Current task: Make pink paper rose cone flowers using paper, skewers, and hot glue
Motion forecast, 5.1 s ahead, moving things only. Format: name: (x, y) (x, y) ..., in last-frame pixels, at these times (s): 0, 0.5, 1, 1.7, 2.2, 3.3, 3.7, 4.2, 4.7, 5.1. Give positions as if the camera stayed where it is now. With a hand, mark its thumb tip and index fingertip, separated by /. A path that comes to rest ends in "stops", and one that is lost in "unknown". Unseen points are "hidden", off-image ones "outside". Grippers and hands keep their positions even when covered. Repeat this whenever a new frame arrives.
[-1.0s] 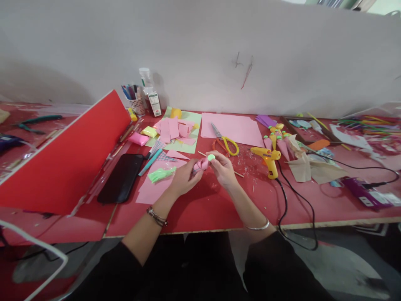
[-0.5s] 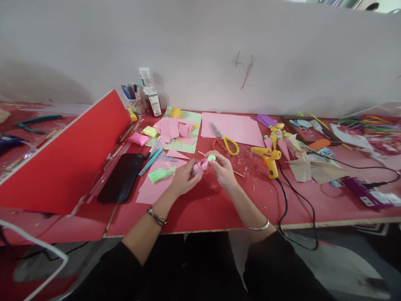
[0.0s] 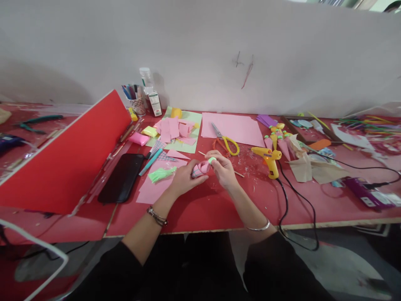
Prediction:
left hand: (206, 176)/(200, 168) (203, 171)/(199, 168) (204, 171)/(198, 180) (207, 176)/(204, 172) (204, 168)/(200, 177) stops
right hand: (211, 161)/(206, 159) (211, 160)/(207, 153) (212, 164)/(206, 162) (210, 160)/(209, 156) (208, 159)/(206, 149) (215, 161)/(206, 159) stops

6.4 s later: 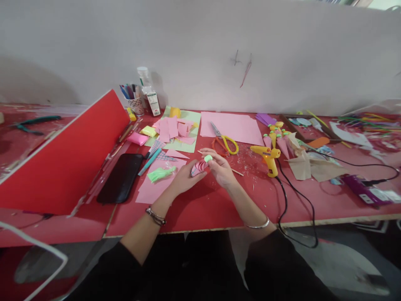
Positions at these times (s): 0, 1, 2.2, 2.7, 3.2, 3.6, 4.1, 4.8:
pink paper cone flower with green top: (199, 167) (199, 169) (202, 160) (198, 155) (191, 158) stops
green clay packet: (160, 174) (160, 174) (160, 174) (160, 174) (160, 174) (166, 172) (183, 161) (187, 170)
left hand: (205, 172)/(202, 167) (204, 172)/(201, 168) (199, 164)/(200, 157) (196, 162)/(197, 156) (182, 164)/(180, 156) (170, 173)/(168, 163) (189, 160)/(188, 145) (191, 171)/(191, 150)
right hand: (209, 162)/(203, 155) (206, 164)/(200, 161) (201, 160)/(208, 144) (199, 162)/(215, 143) (208, 158)/(207, 155) (196, 165)/(193, 162) (189, 165)/(184, 160) (194, 167)/(192, 166)

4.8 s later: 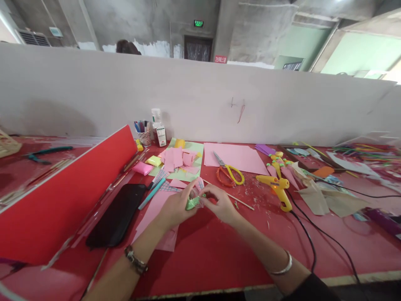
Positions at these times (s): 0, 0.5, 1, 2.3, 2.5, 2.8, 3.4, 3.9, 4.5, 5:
green clay packet: (194, 202) (193, 204) (196, 201) (180, 192) stops
left hand: (197, 204)/(197, 180) (195, 208)/(200, 185) (199, 202)/(199, 182) (184, 190)/(178, 176) (184, 190)/(178, 175) (180, 190)/(175, 176) (181, 190)/(175, 177) (182, 190)/(176, 178) stops
right hand: (201, 198)/(199, 198) (196, 207)/(194, 210) (204, 193)/(202, 197) (212, 182)/(205, 186) (213, 181)/(208, 189) (211, 184)/(207, 182) (219, 177)/(214, 183) (219, 177)/(214, 182) (214, 181)/(213, 186) (213, 183)/(214, 184)

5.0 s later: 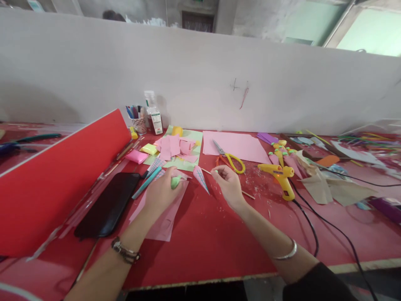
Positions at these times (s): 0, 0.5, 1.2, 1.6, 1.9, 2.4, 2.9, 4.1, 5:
pink paper cone flower with green top: (200, 176) (200, 176) (200, 176) (200, 176) (200, 176) (200, 178) (203, 175) (185, 172) (184, 174)
small green clay ball: (216, 171) (218, 170) (221, 168) hidden hidden hidden hidden hidden (210, 231)
right hand: (212, 171)/(213, 173) (217, 167)/(215, 172) (221, 165)/(216, 168) (216, 168)/(213, 166) (214, 170)/(212, 175) (201, 186)/(203, 176) (206, 185)/(203, 176) (205, 180)/(197, 180) (186, 221)/(182, 194)

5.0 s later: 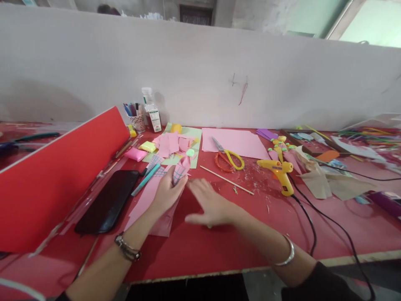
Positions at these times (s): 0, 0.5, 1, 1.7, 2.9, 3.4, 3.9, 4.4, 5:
pink paper cone flower with green top: (182, 170) (174, 166) (177, 167) (176, 167) (177, 167) (178, 167) (178, 166) (178, 168) (183, 170)
small green clay ball: (209, 226) (216, 224) (218, 255) hidden (213, 210) (214, 209) (214, 209) (221, 216) (195, 178)
right hand: (185, 217)/(181, 190) (185, 215)/(182, 206) (210, 220)/(191, 211) (208, 232)/(192, 226) (213, 235)/(209, 203) (214, 233)/(210, 203) (216, 228)/(210, 203) (220, 217)/(217, 219) (194, 181)/(191, 178)

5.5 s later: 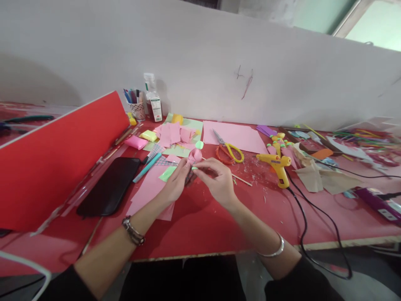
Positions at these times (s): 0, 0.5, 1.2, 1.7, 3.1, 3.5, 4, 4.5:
pink paper cone flower with green top: (194, 159) (196, 161) (196, 162) (198, 164) (194, 168) (193, 168) (191, 162) (191, 161)
left hand: (192, 161)/(193, 171) (198, 165)/(195, 172) (200, 167)/(198, 172) (197, 165)/(192, 181) (194, 163)/(194, 184) (196, 164)/(194, 182) (186, 159)/(193, 178) (188, 159)/(192, 166)
right hand: (195, 171)/(193, 169) (197, 170)/(203, 166) (201, 169)/(206, 168) (194, 174)/(194, 170) (192, 176)/(192, 174) (191, 181)/(192, 178) (201, 171)/(202, 158) (195, 174)/(193, 166)

